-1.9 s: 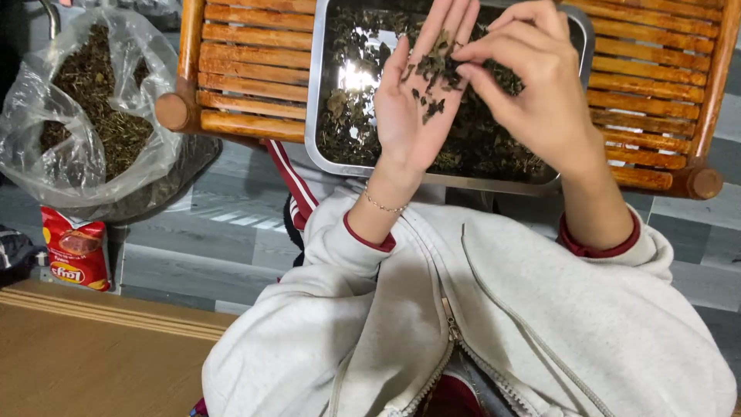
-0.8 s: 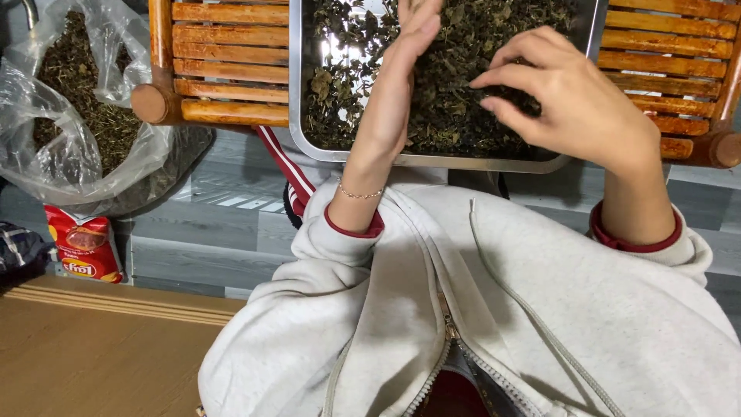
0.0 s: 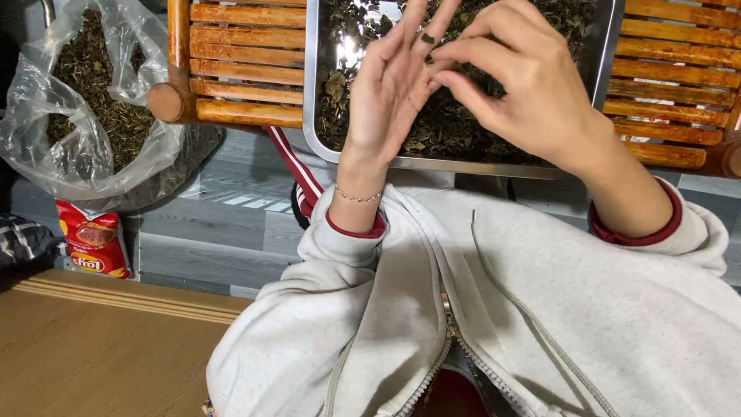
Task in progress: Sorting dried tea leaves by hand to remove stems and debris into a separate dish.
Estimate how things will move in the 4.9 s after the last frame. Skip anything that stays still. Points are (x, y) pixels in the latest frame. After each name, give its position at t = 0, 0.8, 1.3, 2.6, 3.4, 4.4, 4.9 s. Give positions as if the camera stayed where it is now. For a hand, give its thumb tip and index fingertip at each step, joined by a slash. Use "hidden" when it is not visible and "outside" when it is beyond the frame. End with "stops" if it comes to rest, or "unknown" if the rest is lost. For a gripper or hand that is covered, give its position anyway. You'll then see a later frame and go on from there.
handful of dried tea leaves: hidden hidden (432, 77) (467, 61) (418, 53) (416, 61) (396, 53)
left hand: (397, 31)/outside (435, 56)/outside (396, 40)/outside (410, 46)/outside (383, 30)/outside (391, 24)/outside (364, 22)/outside
right hand: (436, 70)/(440, 55) (459, 151)/(443, 55) (427, 102)/(421, 49) (501, 13)/(479, 14) outside (447, 57)/(460, 53) (476, 47)/(480, 42)

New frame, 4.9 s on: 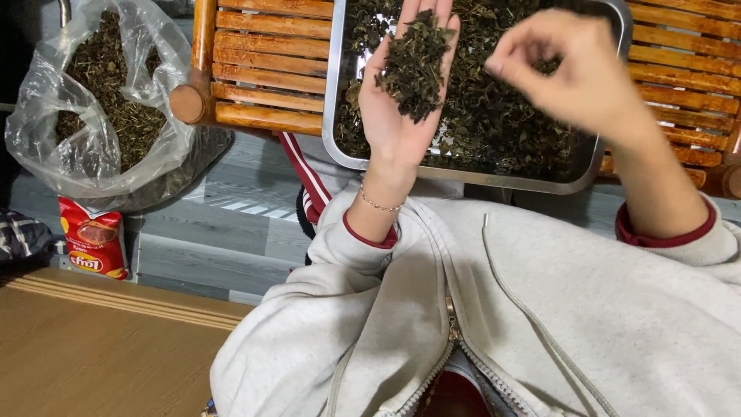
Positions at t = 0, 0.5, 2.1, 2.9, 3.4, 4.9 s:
handful of dried tea leaves: (415, 67) (427, 68) (433, 73) (436, 74) stops
left hand: (387, 37)/outside (403, 33)/outside (416, 34)/outside (417, 33)/outside (414, 32)/outside (414, 27)/outside
right hand: (491, 65)/(495, 61) outside (449, 100)/(447, 74) (484, 46)/(491, 37) (515, 3)/(565, 26) (503, 17)/(579, 41)

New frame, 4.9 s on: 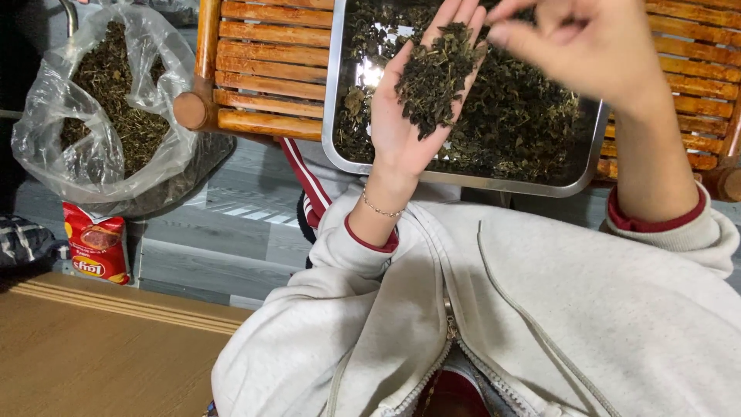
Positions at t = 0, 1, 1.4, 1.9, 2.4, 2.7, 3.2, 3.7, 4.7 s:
handful of dried tea leaves: (435, 80) (437, 85) (442, 85) (440, 83) (446, 86) (452, 93) stops
left hand: (412, 41)/outside (418, 44)/(459, 2) (425, 44)/(469, 3) (426, 41)/(469, 1) (431, 45)/(475, 7) (436, 54)/(478, 19) (438, 54)/(477, 19) (448, 54)/(469, 24) (444, 48)/(452, 25)
right hand: (498, 31)/(570, 54) (474, 57)/(477, 57) (497, 13)/(567, 40) (505, 3)/(567, 38) outside/(530, 27) (503, 12)/(507, 15) (495, 8)/(503, 17) (474, 37)/(474, 45) (454, 38)/(443, 39)

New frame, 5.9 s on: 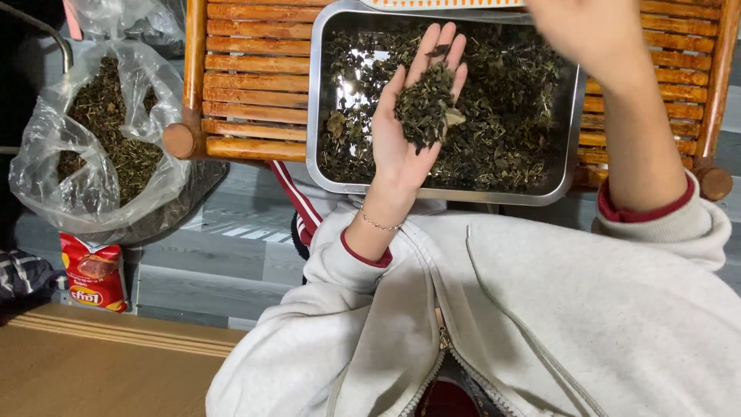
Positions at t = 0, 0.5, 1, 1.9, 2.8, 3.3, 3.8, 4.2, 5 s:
left hand: (405, 67)/(435, 27) (406, 68)/(437, 29) (408, 69)/(439, 29) (405, 70)/(437, 32) (423, 74)/(446, 33) (425, 123)/(434, 53) (420, 69)/(441, 37) (424, 161)/(425, 64) (399, 67)/(436, 28)

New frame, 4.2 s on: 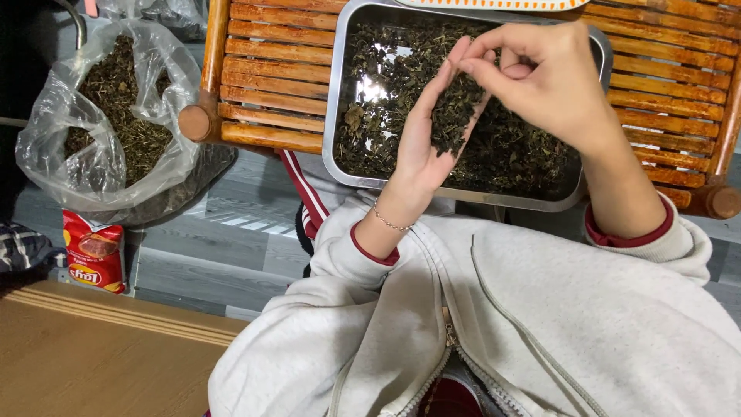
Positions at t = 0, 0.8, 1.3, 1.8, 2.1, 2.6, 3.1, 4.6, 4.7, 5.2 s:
handful of dried tea leaves: (455, 110) (447, 107) (449, 119) (447, 115) (444, 114) (441, 103) (437, 106) (439, 63) hidden hidden
left hand: (448, 158)/(455, 59) (426, 62)/(464, 25) (436, 67)/(479, 35) (419, 63)/(474, 34) (427, 66)/(469, 33) (411, 66)/(449, 28) (410, 64)/(450, 25) (431, 56)/(428, 16) (439, 56)/(433, 13) (503, 74)/(475, 5)
right hand: (465, 57)/(474, 61) (479, 107)/(479, 95) (458, 93)/(455, 84) (448, 137)/(444, 110) (447, 110)/(450, 98) (461, 113)/(462, 105) (450, 109)/(447, 100) (480, 60)/(489, 57) (485, 51)/(491, 53) (530, 34)/(535, 39)

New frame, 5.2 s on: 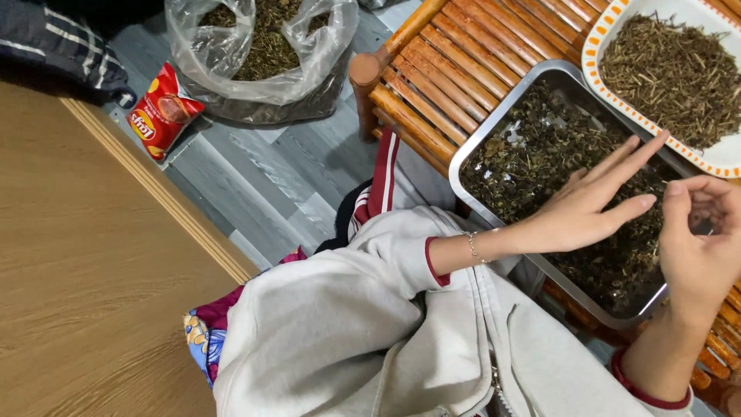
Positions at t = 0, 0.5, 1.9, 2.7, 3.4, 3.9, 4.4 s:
handful of dried tea leaves: hidden hidden hidden (618, 201) (621, 203) (607, 208) (614, 225)
left hand: (652, 199)/(665, 134) (575, 211)/(655, 166) (613, 168)/(637, 137) (600, 159)/(603, 112) (567, 162)/(607, 143) (579, 170)/(619, 156) (591, 194)/(608, 199)
right hand: (677, 181)/(678, 187) (654, 196)/(652, 195) (687, 180)/(685, 162) (602, 205)/(602, 181) (656, 201)/(655, 187) (690, 225)/(660, 187) (731, 265)/(671, 179)

